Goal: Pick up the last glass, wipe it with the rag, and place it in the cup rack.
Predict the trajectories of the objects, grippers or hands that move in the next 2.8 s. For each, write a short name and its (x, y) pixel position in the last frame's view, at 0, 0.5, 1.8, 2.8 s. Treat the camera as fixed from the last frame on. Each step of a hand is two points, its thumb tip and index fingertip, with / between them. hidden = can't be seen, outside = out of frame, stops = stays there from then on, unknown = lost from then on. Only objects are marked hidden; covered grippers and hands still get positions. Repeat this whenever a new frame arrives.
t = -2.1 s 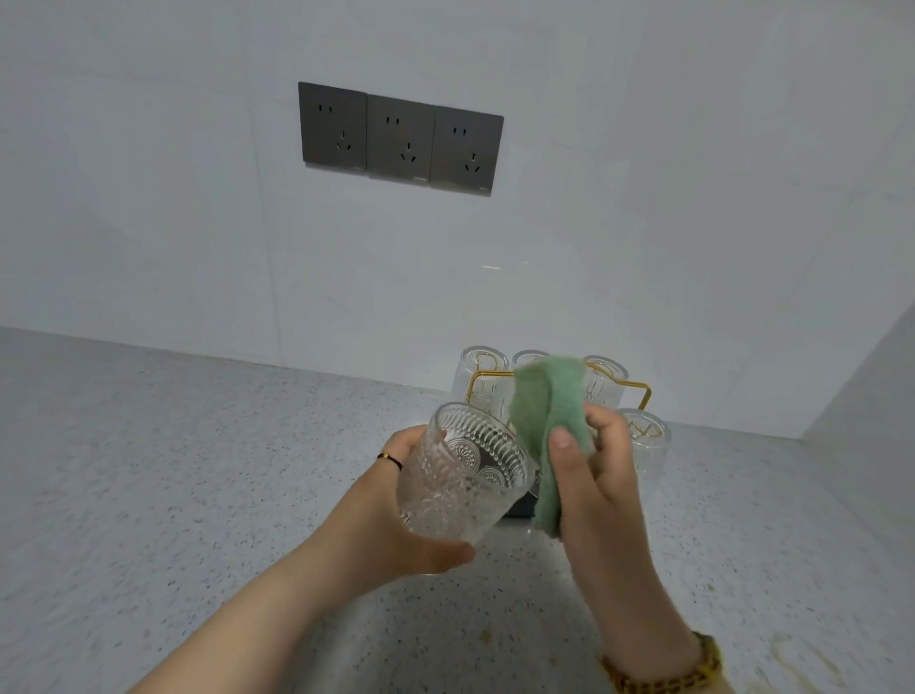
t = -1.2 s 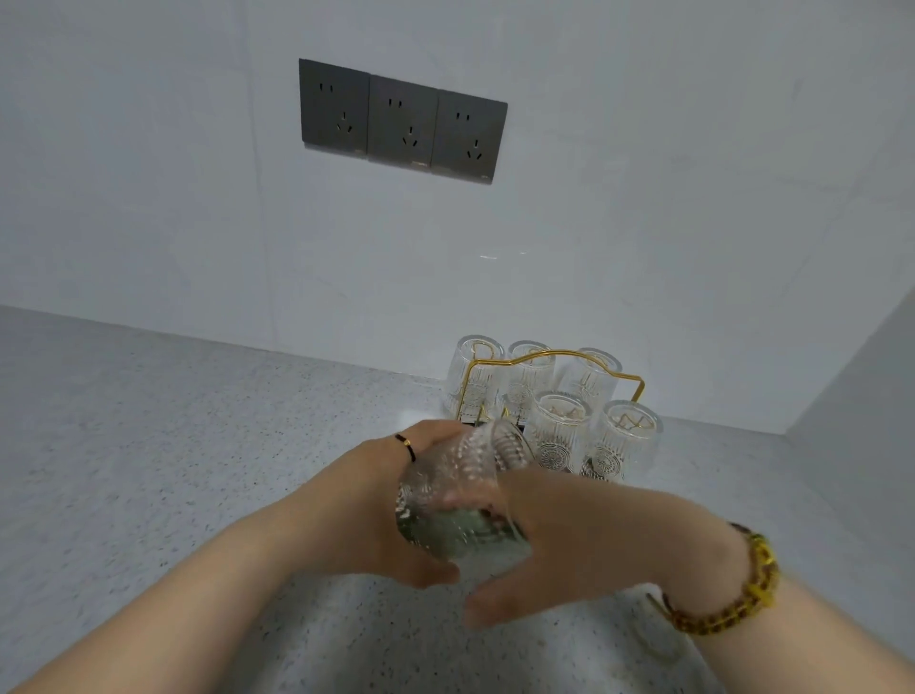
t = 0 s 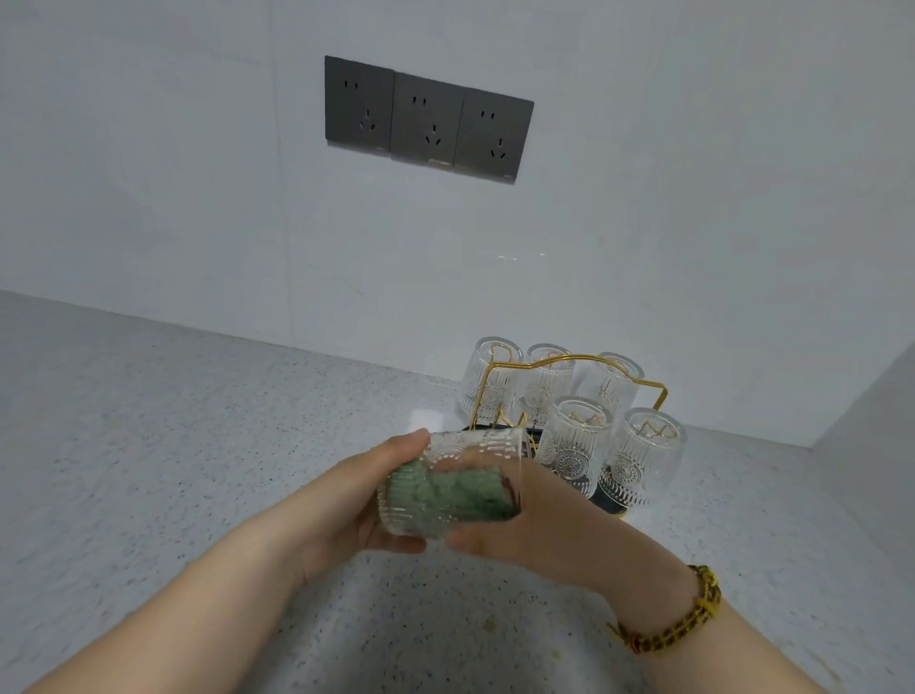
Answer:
clear patterned drinking glass: (453, 484) (454, 450) (457, 459) (456, 492)
green and pink rag: (450, 495) (454, 465) (454, 473) (465, 499)
left hand: (435, 445)/(458, 465) (458, 434)/(471, 458) (459, 464)/(453, 473) (449, 536)/(435, 397)
right hand: (430, 528)/(411, 481) (417, 500)/(397, 465) (418, 519)/(412, 476) (482, 456)/(428, 448)

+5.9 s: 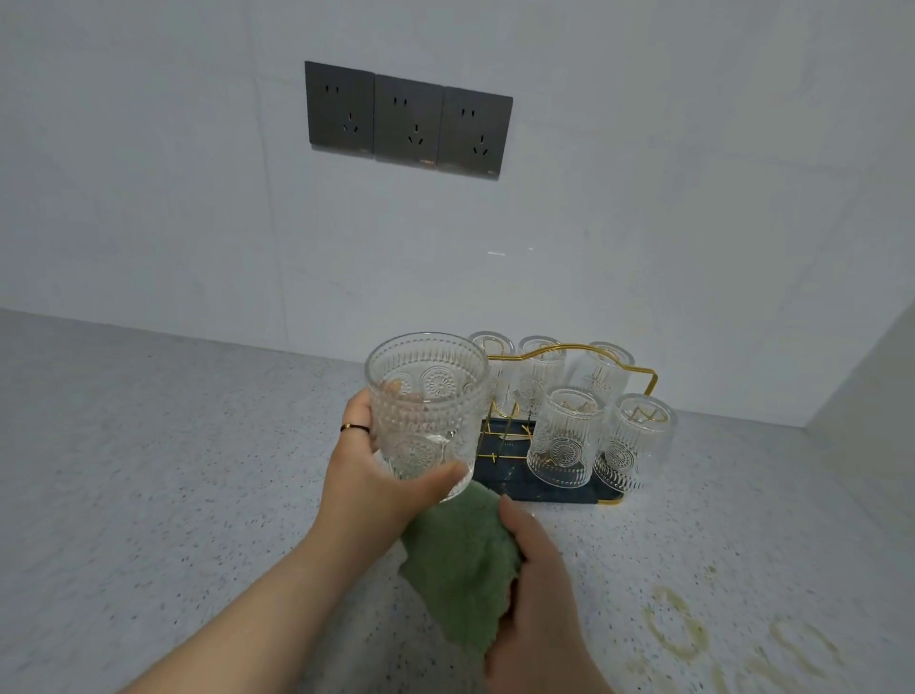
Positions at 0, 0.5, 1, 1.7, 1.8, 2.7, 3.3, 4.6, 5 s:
clear patterned drinking glass: (427, 415) (444, 469) (420, 512) (446, 472) (438, 480) (436, 467) (440, 468) (423, 471) (474, 449)
green and pink rag: (462, 561) (575, 475) (477, 506) (490, 473) (486, 494) (480, 487) (482, 484) (558, 444) (519, 520)
left hand: (463, 464)/(416, 400) (490, 527)/(439, 447) (438, 565)/(444, 490) (461, 477)/(451, 444) (415, 451)/(459, 478) (440, 522)/(412, 424) (458, 527)/(420, 426) (444, 530)/(452, 443) (532, 578)/(470, 411)
right hand: (493, 490)/(441, 499) (601, 434)/(571, 406) (461, 500)/(443, 453) (467, 459)/(474, 446) (458, 498)/(462, 480) (472, 469)/(465, 467) (465, 461)/(461, 464) (586, 414)/(555, 407) (526, 443)/(518, 421)

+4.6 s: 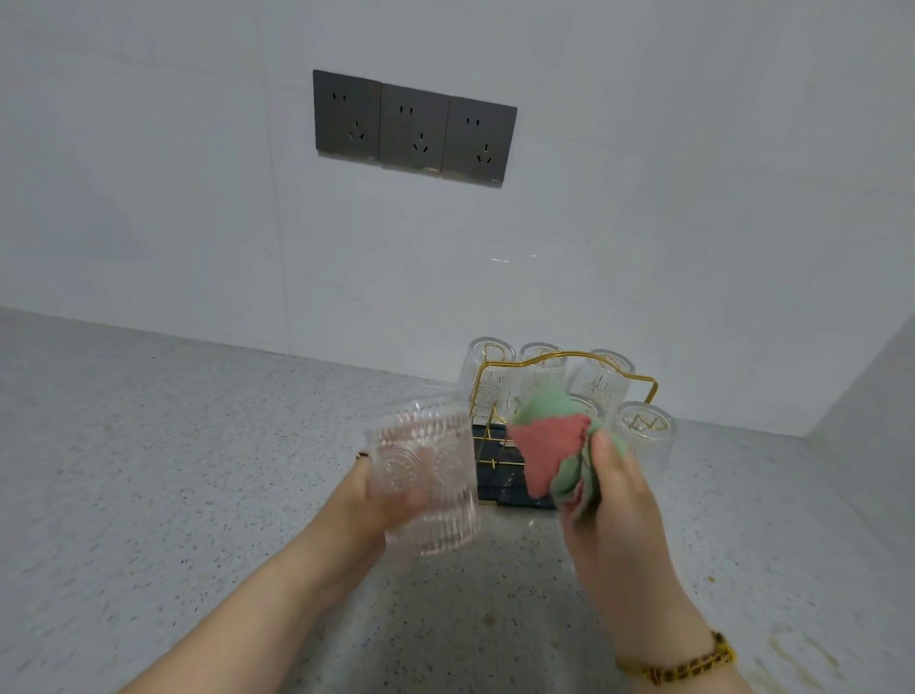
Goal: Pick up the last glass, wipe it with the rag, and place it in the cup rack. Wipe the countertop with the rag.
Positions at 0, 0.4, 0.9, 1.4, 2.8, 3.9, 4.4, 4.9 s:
clear patterned drinking glass: (423, 477) (468, 455) (462, 424) (471, 443) (488, 447) (492, 433) stops
green and pink rag: (558, 451) (518, 527) (509, 521) (560, 474) (572, 520) (557, 515) (583, 576) (786, 691)
left hand: (444, 536)/(452, 449) (531, 584)/(471, 417) (509, 460)/(470, 385) (486, 479)/(472, 389) (524, 436)/(513, 385) (547, 458)/(558, 474) (590, 479)/(600, 506) (734, 648)/(743, 626)
right hand: (586, 422)/(555, 414) (526, 450)/(518, 428) (536, 483)/(501, 472) (558, 460)/(560, 441) (577, 500)/(571, 481) (601, 567)/(574, 497) (593, 580)/(591, 570) outside/(797, 669)

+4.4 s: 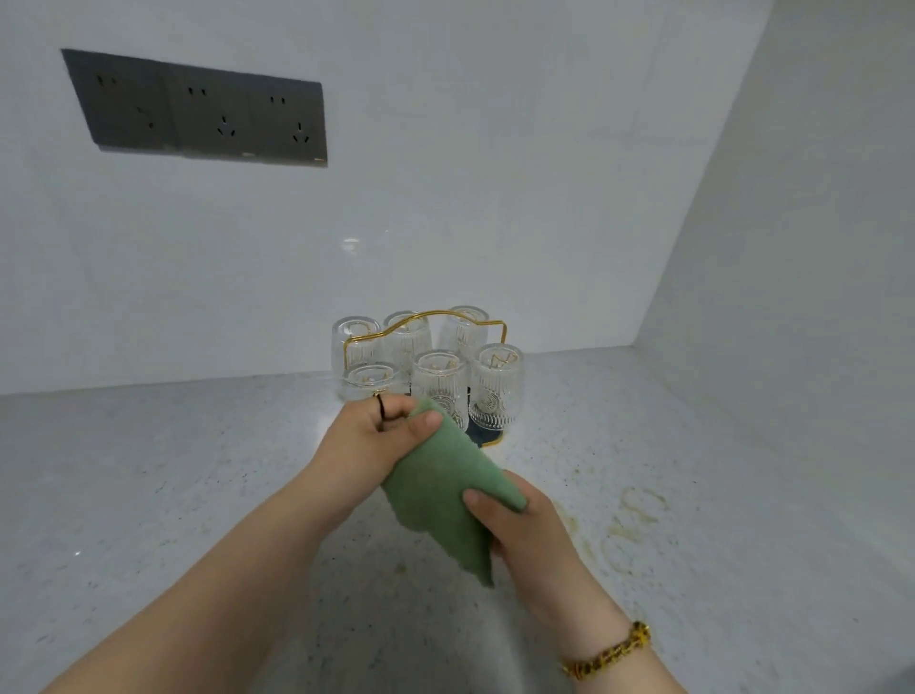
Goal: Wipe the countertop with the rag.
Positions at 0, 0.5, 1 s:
green and pink rag: (448, 489) (619, 526) (777, 506)
left hand: (438, 410)/(445, 428) (583, 510)/(587, 491) (747, 470)/(719, 442)
right hand: (460, 493)/(455, 484) (637, 528)/(624, 507) (801, 530)/(788, 509)

